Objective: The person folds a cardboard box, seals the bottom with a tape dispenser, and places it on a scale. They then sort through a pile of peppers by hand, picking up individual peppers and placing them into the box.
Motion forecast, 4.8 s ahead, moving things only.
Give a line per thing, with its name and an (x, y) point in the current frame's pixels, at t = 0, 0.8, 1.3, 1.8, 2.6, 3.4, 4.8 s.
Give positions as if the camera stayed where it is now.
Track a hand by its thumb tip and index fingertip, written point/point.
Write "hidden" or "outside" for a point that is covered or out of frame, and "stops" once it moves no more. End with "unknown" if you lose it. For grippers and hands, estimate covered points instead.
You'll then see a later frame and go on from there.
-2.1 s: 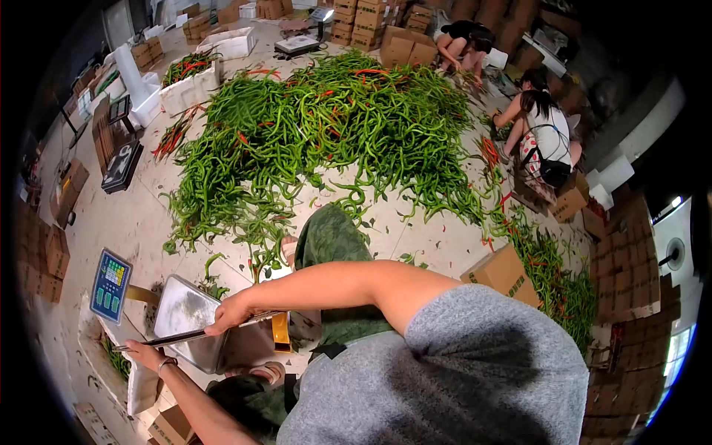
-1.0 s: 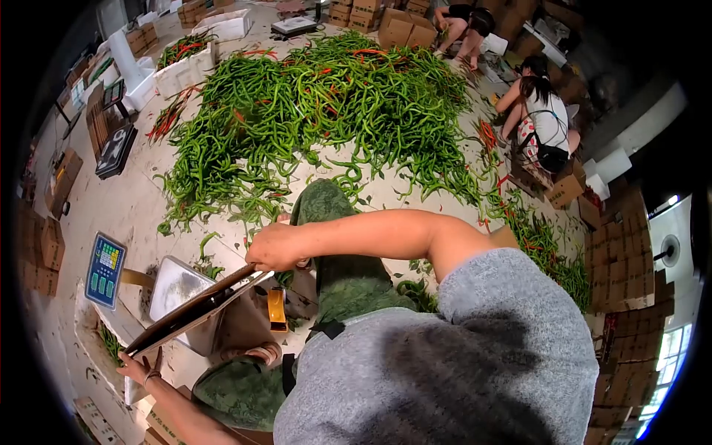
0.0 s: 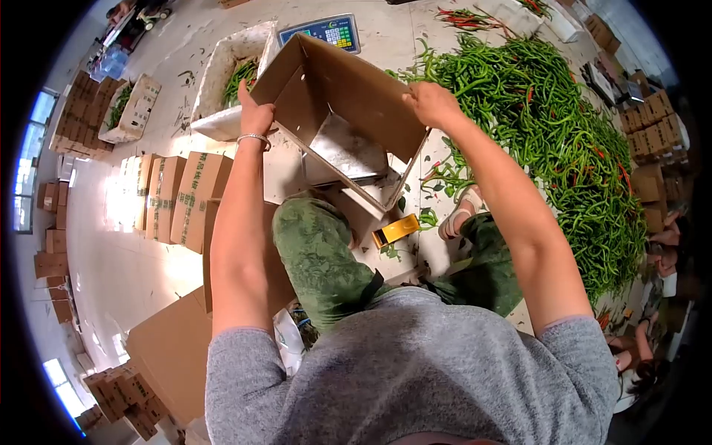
brown cardboard box: (339, 120) (343, 110) (347, 117) (320, 118) (347, 133) (358, 126) (322, 149)
yellow tape dispenser: (396, 231) (396, 231) (396, 231) (396, 231) (396, 231) (415, 234) (318, 103)
left hand: (270, 104)/(252, 85) (283, 124)/(290, 119) (302, 89)/(302, 89) (272, 70)/(251, 73) (287, 95)/(270, 87) (297, 97)/(282, 89) (276, 85)/(296, 89)
right hand: (404, 97)/(413, 97) (408, 122)/(412, 111) (364, 148)/(364, 144) (374, 112)/(384, 74) (452, 193)/(456, 197) (434, 236)/(420, 226) (331, 128)/(342, 91)

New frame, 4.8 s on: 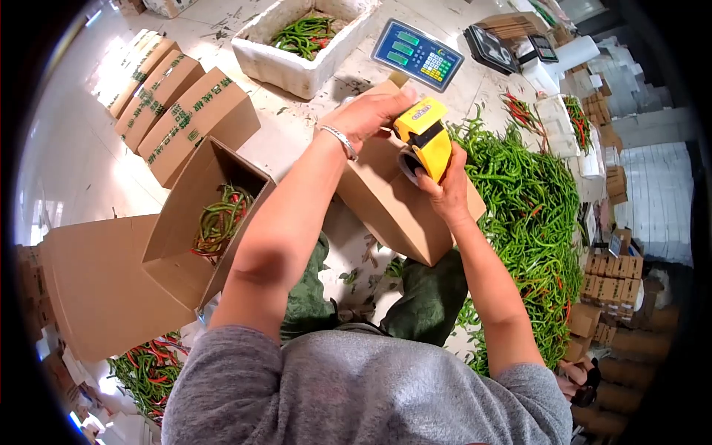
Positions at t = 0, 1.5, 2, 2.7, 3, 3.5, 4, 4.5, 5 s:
brown cardboard box: (403, 189) (383, 171) (400, 171) (401, 175) (397, 177) (384, 165) (404, 188) (408, 188) (427, 191)
yellow tape dispenser: (423, 139) (433, 169) (427, 155) (449, 277) (432, 289) (438, 255) (458, 356) (416, 368) (432, 359)
left hand: (410, 92)/(413, 108) (337, 116)/(330, 121) (397, 78)/(366, 81) (395, 78)/(361, 76) (393, 75)/(359, 78) (387, 70)/(358, 79) (404, 108)/(409, 92) (390, 141)/(388, 114) (419, 160)/(411, 127)
right hand: (418, 172)/(447, 143) (445, 190)/(450, 154) (450, 180)/(454, 146) (458, 303)/(469, 277) (440, 308)/(445, 284) (456, 261)/(460, 252) (471, 359)/(470, 362) (432, 372)/(427, 377) (535, 320)/(544, 312)

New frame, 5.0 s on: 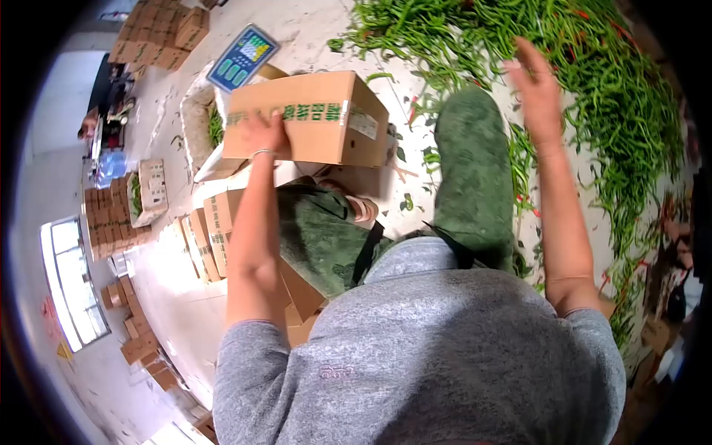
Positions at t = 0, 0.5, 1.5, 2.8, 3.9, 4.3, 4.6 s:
brown cardboard box: (306, 117) (298, 119) (252, 100) (288, 113) stops
yellow tape dispenser: (554, 204) (560, 184) stops
bunch of long green peppers: hidden hidden hidden hidden hidden (550, 159) (551, 134)
left hand: (280, 113)/(257, 110) (254, 102)/(238, 112) (200, 166)/(218, 156) (273, 117)/(265, 115) (519, 107)/(520, 102) (543, 102)/(539, 95) (568, 120)/(566, 128)
right hand: (506, 69)/(516, 48) (323, 110)/(364, 85) (321, 45)/(311, 39) (546, 204)/(544, 210) (517, 169)/(520, 167) (551, 181)/(550, 179) (560, 166)/(554, 162)

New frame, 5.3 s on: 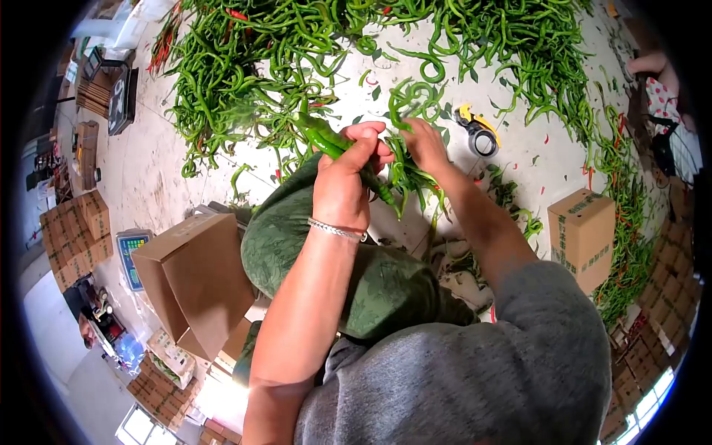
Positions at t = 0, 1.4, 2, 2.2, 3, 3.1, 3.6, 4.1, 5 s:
bunch of long green peppers: (339, 152) (302, 251) (315, 251) (305, 245) (312, 255) (301, 247) (307, 236) (271, 255) (293, 268)
curled green pepper: (403, 106) (389, 209) (423, 192) (413, 190) (420, 240) (436, 232) (409, 271) hidden hidden
left hand: (370, 133)/(379, 130) (322, 270)/(316, 223) (346, 278)/(355, 231) (317, 262)/(334, 206) (279, 253)/(300, 206) (264, 244)/(284, 201) (257, 221)/(286, 206) (287, 248)/(303, 227) (280, 252)/(295, 210)
right hand: (413, 144)/(403, 133) (365, 266)/(366, 245) (383, 252)/(392, 240) (378, 254)/(391, 245) (434, 204)/(421, 179) (462, 199)/(450, 167) (424, 240)/(408, 217) (398, 256)/(395, 237) (427, 254)/(420, 238)

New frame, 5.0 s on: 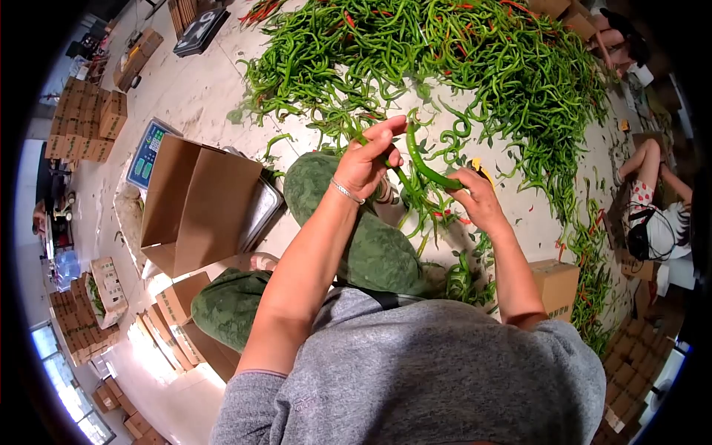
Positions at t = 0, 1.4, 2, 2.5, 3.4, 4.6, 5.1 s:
bunch of long green peppers: (378, 154) (393, 156) (351, 57) (311, 137) (376, 110) (375, 113) (394, 116)
left hand: (387, 131)/(401, 120) (363, 118)/(374, 127) (308, 17)/(313, 17) (291, 113)/(298, 107) (374, 96)/(378, 100) (373, 105)/(377, 104) (389, 109)/(394, 113)
right hand: (454, 192)/(452, 181) (441, 181)/(425, 187) (434, 126)/(428, 120) (453, 141)/(458, 138) (457, 128)/(469, 123) (424, 125)/(432, 124) (391, 131)/(400, 122)

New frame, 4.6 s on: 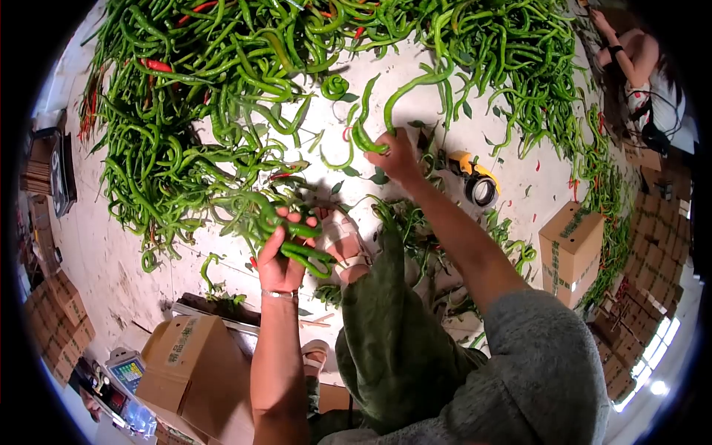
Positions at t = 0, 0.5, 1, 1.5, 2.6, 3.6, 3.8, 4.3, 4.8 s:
bunch of long green peppers: (291, 238) (322, 217) (277, 221) (259, 245) (253, 256) (197, 430) outside outside outside
small handful of green peppers: hidden hidden (429, 62) (409, 80) (425, 144) (466, 212) (494, 237) (410, 249) (486, 392)
left hand: (278, 228)/(283, 212) (308, 218)/(318, 196) (264, 235)/(264, 201) (242, 268)/(239, 237) (237, 279)/(235, 243) outside/(180, 431) outside outside outside
right hand: (369, 155)/(380, 145) (335, 256)/(339, 226) (414, 86)/(422, 83) (408, 100)/(414, 98) (421, 160)/(430, 151) (467, 237)/(466, 224) (483, 266)/(478, 252) (417, 271)/(416, 254) (479, 401)/(470, 387)

